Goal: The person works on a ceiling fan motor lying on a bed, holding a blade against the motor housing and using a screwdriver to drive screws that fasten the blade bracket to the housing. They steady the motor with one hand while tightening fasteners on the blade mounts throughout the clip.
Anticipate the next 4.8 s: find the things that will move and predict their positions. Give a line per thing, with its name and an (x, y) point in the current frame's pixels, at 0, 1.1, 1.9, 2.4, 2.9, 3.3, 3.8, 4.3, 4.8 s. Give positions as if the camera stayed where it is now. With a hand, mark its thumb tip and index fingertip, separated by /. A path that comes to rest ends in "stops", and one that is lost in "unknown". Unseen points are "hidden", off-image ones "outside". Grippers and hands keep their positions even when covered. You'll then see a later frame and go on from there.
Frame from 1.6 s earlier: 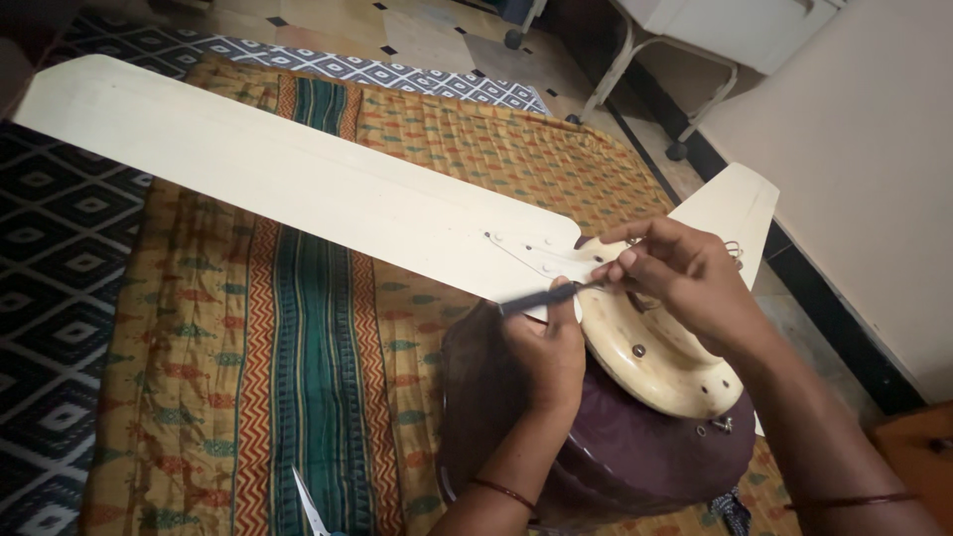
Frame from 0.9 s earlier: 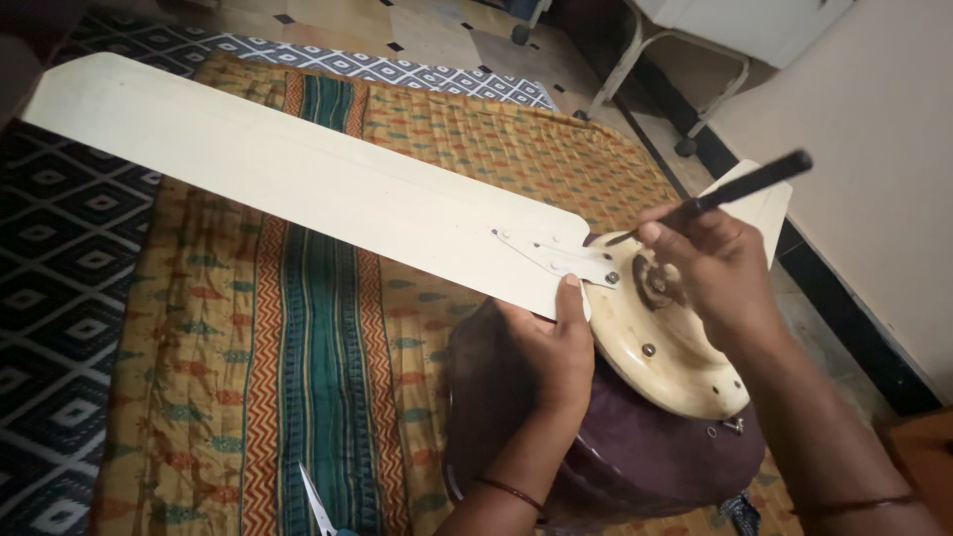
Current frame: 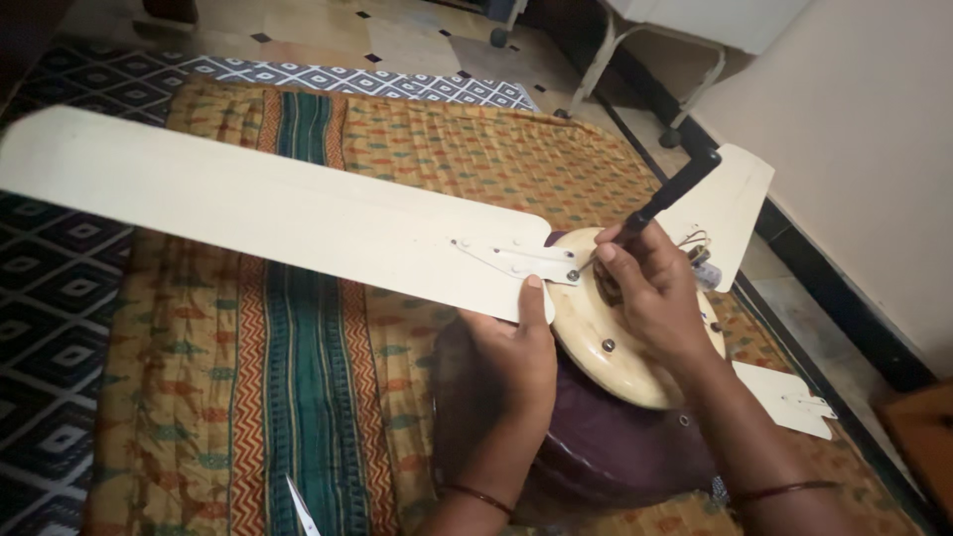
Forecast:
black-handled screwdriver: (655, 207) (637, 214) (630, 209) (613, 203) (629, 203) (643, 207) (645, 206) (651, 202) (659, 210)
right hand: (604, 251)/(604, 244) (583, 254)/(581, 247) (576, 256)/(571, 238) (573, 256)/(575, 255) (571, 253)/(577, 245) (591, 236)/(575, 247) (581, 246)/(623, 181) (626, 213)/(614, 192) (638, 220)/(643, 185)

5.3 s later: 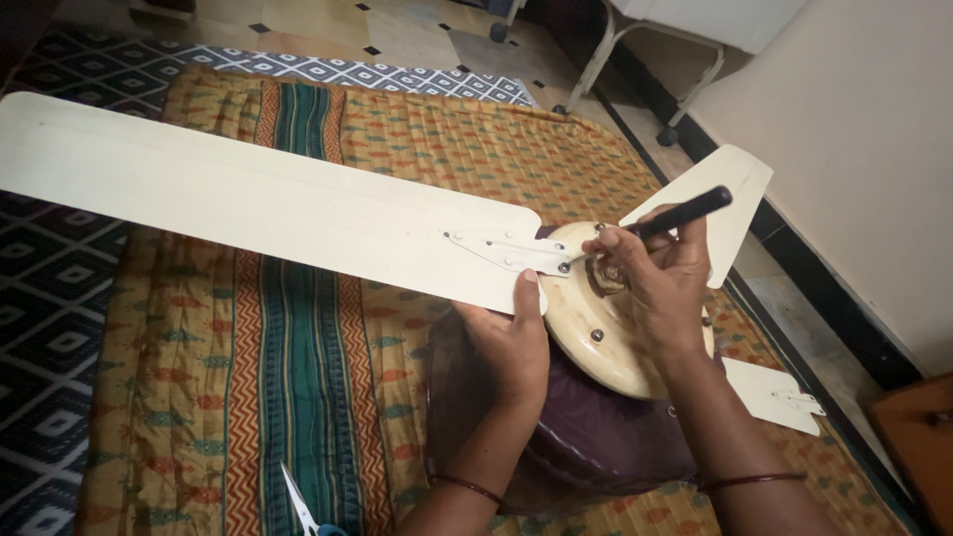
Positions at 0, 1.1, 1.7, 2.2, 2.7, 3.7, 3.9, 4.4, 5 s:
left hand: (528, 277)/(467, 265) (528, 274)/(472, 263) (530, 273)/(477, 260) (535, 274)/(479, 260) (536, 274)/(480, 260) stops
right hand: (613, 232)/(644, 215) (607, 227)/(618, 227) (648, 214)/(625, 194) (661, 222)/(653, 187) (659, 219)/(655, 199) (656, 220)/(659, 200) (650, 220)/(653, 200) (652, 222)/(651, 194) (625, 224)/(649, 215)

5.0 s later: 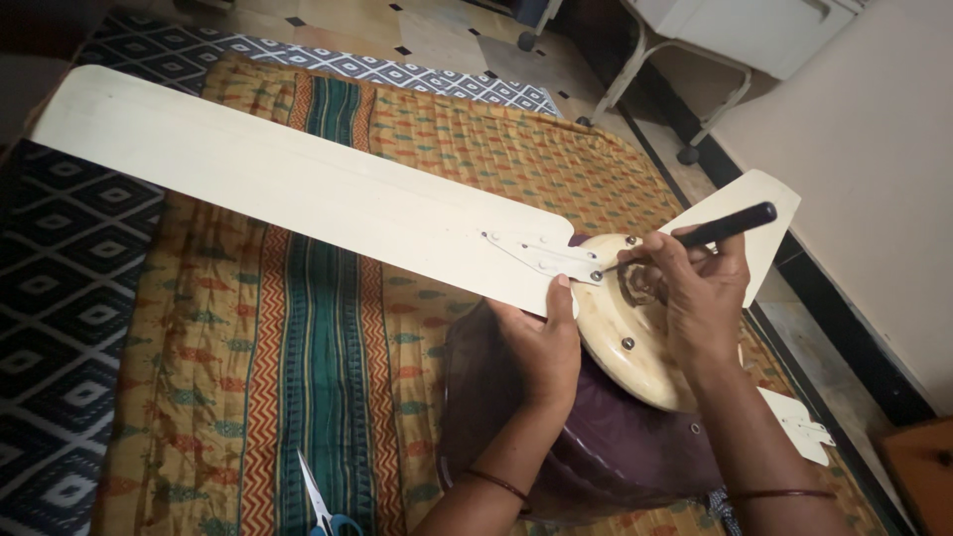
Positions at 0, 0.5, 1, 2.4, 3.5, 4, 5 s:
black-handled screwdriver: (695, 237) (709, 251) (702, 235) (684, 199) (685, 198) (700, 194) (681, 204)
long cream fan blade: (308, 185) (309, 183) (308, 182) (320, 185) stops
left hand: (560, 281)/(511, 263) (564, 279)/(515, 262) (564, 278)/(513, 263) (569, 279)/(520, 261) stops
right hand: (654, 237)/(679, 229) (693, 235)/(664, 233) (672, 237)/(681, 200) (661, 206)/(663, 184) (659, 195)/(676, 189) (723, 154)/(737, 127) (687, 178)/(700, 141)

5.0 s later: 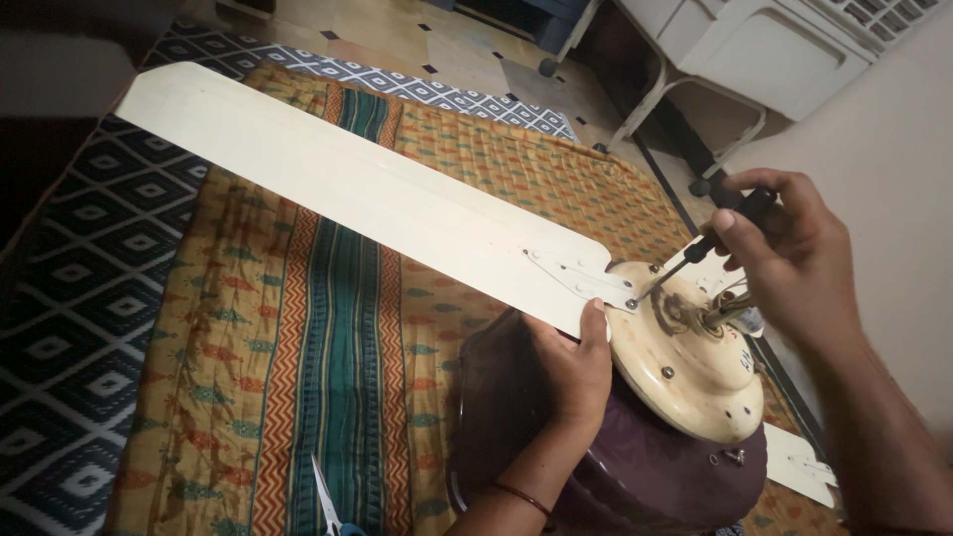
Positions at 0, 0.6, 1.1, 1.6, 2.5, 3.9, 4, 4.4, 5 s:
black-handled screwdriver: (709, 241) (692, 244) (704, 248) (696, 244) (687, 241) (693, 245) (697, 245) (700, 240) (685, 240)
right hand: (717, 217)/(731, 184) (710, 220)/(716, 201) (711, 205)/(723, 203) (706, 223)/(711, 204) (697, 225)/(688, 197) (678, 228)/(722, 222) (682, 226)/(721, 217) (696, 243)/(695, 209) (671, 247)/(676, 227)

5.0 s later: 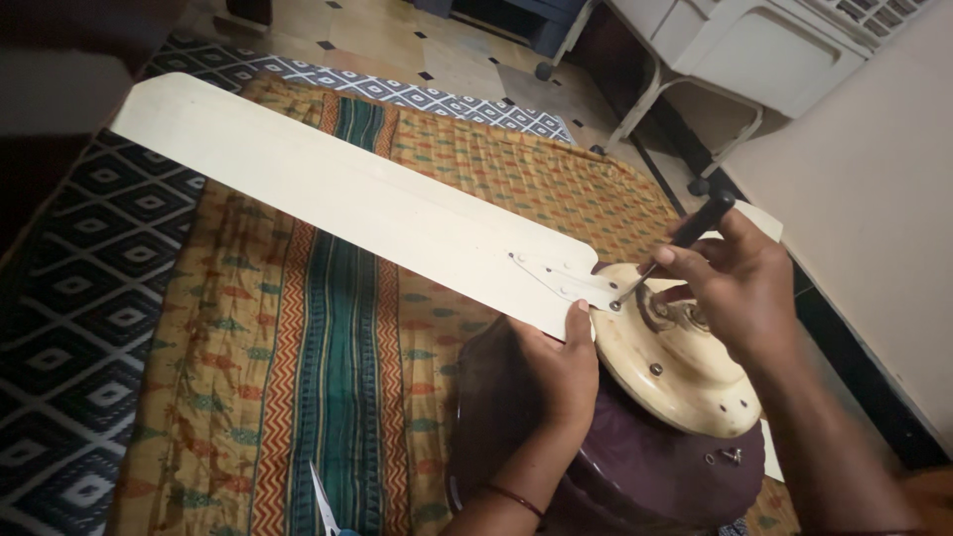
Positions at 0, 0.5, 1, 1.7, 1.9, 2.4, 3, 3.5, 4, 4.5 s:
black-handled screwdriver: (681, 241) (695, 250) (697, 226) (695, 244) (691, 248) (678, 251) (675, 247) (672, 246) (685, 248) (689, 244)
long cream fan blade: (354, 199) (356, 199) (358, 199) (357, 198) (359, 199) (362, 200) (431, 171) (426, 173) (418, 166) (425, 171)
cream ceiling fan motor: (676, 350) (675, 353) (678, 351) (670, 351) (667, 352) (658, 350) (659, 351) (656, 351) (661, 355) (663, 356)
left hand: (581, 303)/(531, 282) (584, 304)/(533, 288) (583, 304)/(534, 286) (582, 306)/(531, 287) (573, 307)/(527, 292) (600, 338)/(541, 305) (612, 324)/(563, 281) (572, 314)/(499, 278) (555, 274)/(547, 308) (558, 274)/(554, 305)
right hand: (667, 249)/(671, 229) (668, 243)/(695, 256) (703, 227)/(692, 217) (694, 250)/(681, 235) (689, 256)/(678, 238) (677, 257)/(667, 242) (673, 255)/(661, 241) (668, 253)/(659, 241) (677, 255)/(666, 244) (675, 255)/(669, 244)

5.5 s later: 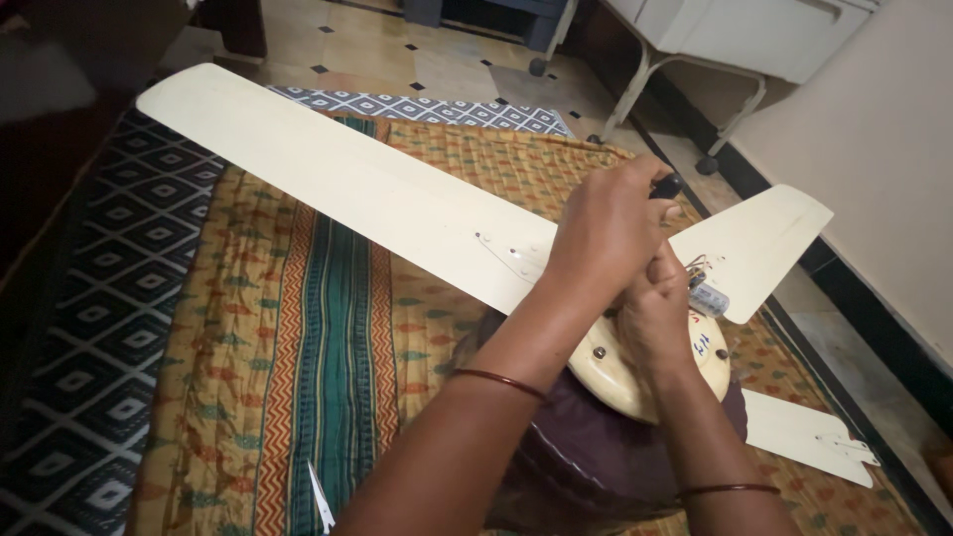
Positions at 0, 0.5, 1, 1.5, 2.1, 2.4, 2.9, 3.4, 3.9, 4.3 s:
black-handled screwdriver: (655, 197) (657, 196) (651, 210) (650, 200) (664, 200) (647, 232) (657, 251) (807, 371) (737, 412) (740, 414)
long cream fan blade: (365, 186) (365, 186) (365, 186) (365, 186) (365, 186) (365, 186) (351, 193) (374, 219) stops
left hand: (672, 204)/(662, 176) (648, 217)/(665, 173) (652, 220)/(659, 196) (677, 202)/(670, 180) (683, 205)/(677, 183) (591, 263)/(584, 235) (660, 414)/(589, 312) (662, 397)/(602, 307) (675, 419)/(674, 351) (679, 422)/(678, 353)
right hand: (616, 251)/(619, 228) (612, 247)/(622, 238) (617, 248)/(625, 227) (611, 249)/(620, 231) (615, 250)/(626, 232) (627, 240)/(625, 229) (643, 259)/(645, 237) (779, 369)/(779, 356) (715, 443)/(705, 421) (721, 439)/(714, 427)

